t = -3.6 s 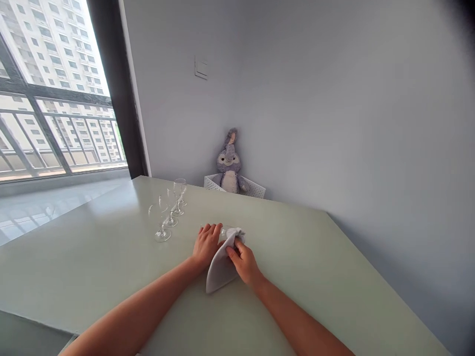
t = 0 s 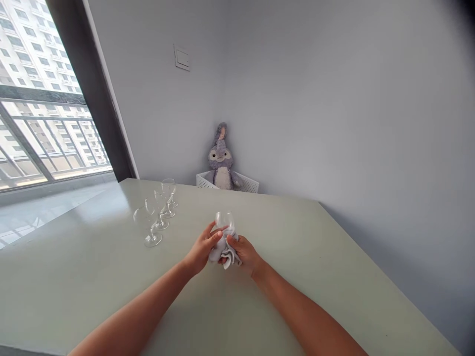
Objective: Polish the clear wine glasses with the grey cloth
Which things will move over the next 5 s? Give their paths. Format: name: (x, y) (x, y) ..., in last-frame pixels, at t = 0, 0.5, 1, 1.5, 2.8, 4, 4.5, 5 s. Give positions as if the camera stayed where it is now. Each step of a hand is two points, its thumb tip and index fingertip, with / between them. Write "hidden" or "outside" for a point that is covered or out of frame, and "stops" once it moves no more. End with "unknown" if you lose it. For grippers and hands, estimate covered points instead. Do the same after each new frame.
grey cloth: (226, 251) (222, 234) (214, 262) (214, 262) (211, 268) (239, 243) (229, 252) (248, 262)
clear wine glass: (224, 227) (206, 231) (201, 225) (267, 199) (274, 201) stops
clear wine glass: (148, 225) (148, 225) (148, 225) (148, 225) (148, 225) (220, 226) (224, 240) (233, 257)
left hand: (222, 233)/(223, 223) (211, 225)/(203, 222) (214, 232)/(199, 217) (231, 256)/(232, 239) (127, 229)/(107, 232) (218, 232)/(213, 216) (218, 237)/(227, 226) (231, 260)/(234, 281)
right hand: (229, 235)/(219, 245) (226, 247)/(217, 241) (219, 243)/(220, 232) (263, 208)/(261, 210) (216, 268)/(223, 261) (254, 225)/(245, 228) (235, 234)/(229, 242) (251, 266)/(248, 267)

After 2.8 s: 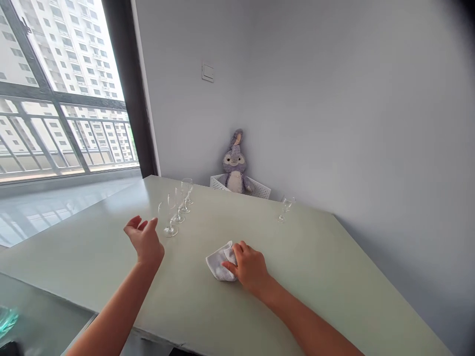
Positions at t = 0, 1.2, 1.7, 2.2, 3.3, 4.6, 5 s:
grey cloth: (222, 262) (250, 241) (239, 249) (257, 258) (257, 230) (228, 261) (236, 267)
clear wine glass: (168, 218) (232, 226) (235, 238) (243, 254) (243, 233) (242, 233) (231, 230)
left hand: (155, 218)/(139, 218) (229, 231)/(226, 215) (230, 235)/(239, 226) (241, 257)/(242, 277) (236, 240)/(229, 248) unknown
right hand: (225, 263)/(232, 258) (264, 227)/(256, 229) (246, 234)/(240, 240) (260, 263)/(256, 264) (264, 230)/(261, 236) (236, 240)/(231, 243) (235, 248)/(234, 255)

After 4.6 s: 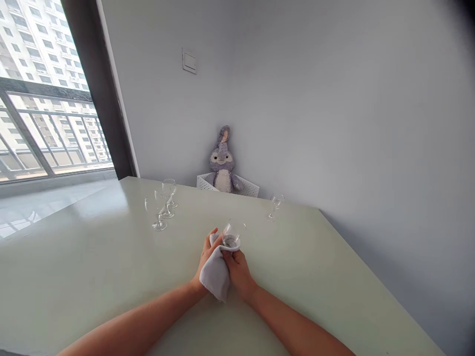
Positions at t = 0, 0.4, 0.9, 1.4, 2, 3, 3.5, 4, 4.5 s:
grey cloth: (216, 272) (225, 277) (223, 258) (226, 269) (229, 283) (229, 281) (225, 278) (226, 274) (240, 246)
clear wine glass: (231, 238) (217, 236) (211, 234) (204, 222) (266, 216) (288, 210) stops
clear wine glass: (156, 213) (156, 213) (156, 213) (156, 213) (156, 213) (156, 213) (156, 213) (156, 211) (213, 231)
right hand: (224, 247)/(219, 249) (224, 255)/(222, 263) (229, 247)/(226, 247) unknown

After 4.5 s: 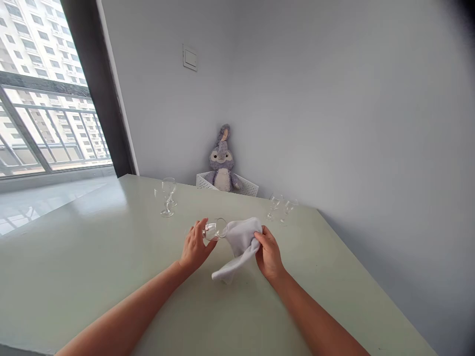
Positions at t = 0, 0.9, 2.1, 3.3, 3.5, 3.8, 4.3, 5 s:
grey cloth: (240, 246) (233, 264) (233, 254) (244, 262) (242, 262) (248, 254) (230, 244) (230, 250)
clear wine glass: (213, 230) (224, 247) (224, 240) (234, 245) (234, 241) (235, 250) (228, 248) (236, 235)
left hand: (213, 236)/(207, 221) (220, 252)/(232, 240) (220, 249)/(227, 233) (231, 252)/(232, 247) (229, 253)/(227, 242) (228, 251)/(227, 263) (226, 263)/(221, 269) (223, 252)/(228, 233)
right hand: (257, 233)/(259, 237) (224, 256)/(221, 255) (269, 220)/(266, 219) (242, 248)/(237, 251) (241, 248)/(235, 246) (254, 256)/(253, 259) (229, 254)/(224, 244) (232, 245)/(226, 241)

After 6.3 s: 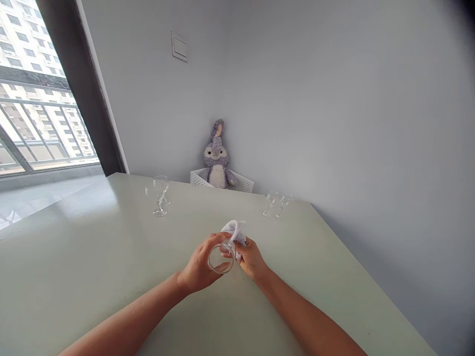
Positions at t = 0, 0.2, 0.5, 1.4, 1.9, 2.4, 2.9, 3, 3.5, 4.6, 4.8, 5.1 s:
grey cloth: (235, 236) (231, 241) (220, 266) (220, 266) (220, 266) (222, 257) (231, 237) (221, 249) (220, 254) (229, 252) (228, 251) (226, 247)
clear wine glass: (221, 256) (206, 239) (207, 234) (274, 210) stops
clear wine glass: (157, 200) (157, 200) (157, 200) (157, 200) (157, 200) (161, 200) (213, 227) (213, 228) (223, 232) (227, 234) stops
left hand: (229, 262)/(225, 239) (219, 245)/(208, 224) (218, 242)/(208, 223) (201, 226)/(198, 222) (166, 203)/(143, 204) (172, 203)/(164, 197) (214, 233)/(206, 213) (214, 236)/(208, 216) (217, 241)/(218, 229) (219, 240)/(220, 245) (219, 241)/(220, 236) (218, 239)/(218, 231)
right hand: (231, 244)/(230, 240) (227, 250)/(225, 251) (226, 248)/(225, 237) (270, 219)/(271, 218) (242, 242)/(241, 238) (229, 239)/(232, 238) (232, 234)/(231, 219) (222, 244)/(219, 226) (226, 237)/(222, 238) (249, 237)/(233, 237) (240, 245)/(228, 240) (231, 241)/(225, 241)

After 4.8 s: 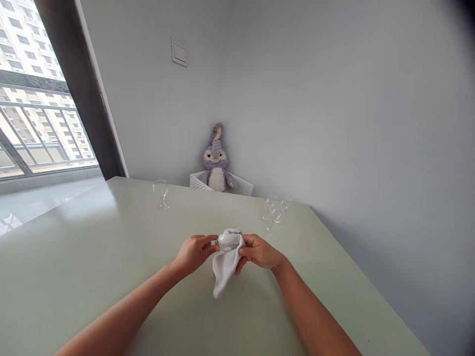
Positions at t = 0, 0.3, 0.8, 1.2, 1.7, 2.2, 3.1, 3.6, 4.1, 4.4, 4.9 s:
grey cloth: (227, 258) (225, 254) (237, 255) (231, 250) (228, 230) (233, 240) (220, 271) (227, 236) (230, 240) (207, 281) (207, 281)
clear wine glass: (226, 240) (227, 238) (233, 241) (225, 250) (221, 243) (230, 242) (213, 236) (206, 240) (211, 237) (210, 238) (270, 220)
left hand: (218, 247)/(219, 242) (217, 245)/(218, 236) (225, 251)/(225, 247) (220, 249)/(221, 267) (216, 248)/(214, 257) (221, 252)/(226, 243) (215, 237)/(216, 229) (214, 237)/(207, 231) (220, 247)/(210, 228) (218, 246)/(205, 226) (227, 269)/(230, 243)
right hand: (239, 252)/(228, 247) (230, 248)/(225, 248) (237, 253)/(233, 254) (238, 257)/(232, 259) (228, 252)/(222, 242) (243, 226)/(239, 233) (224, 247)/(221, 254) (229, 250)/(220, 241) (227, 240)/(225, 243) (218, 254)/(222, 251) (258, 225)/(257, 224)

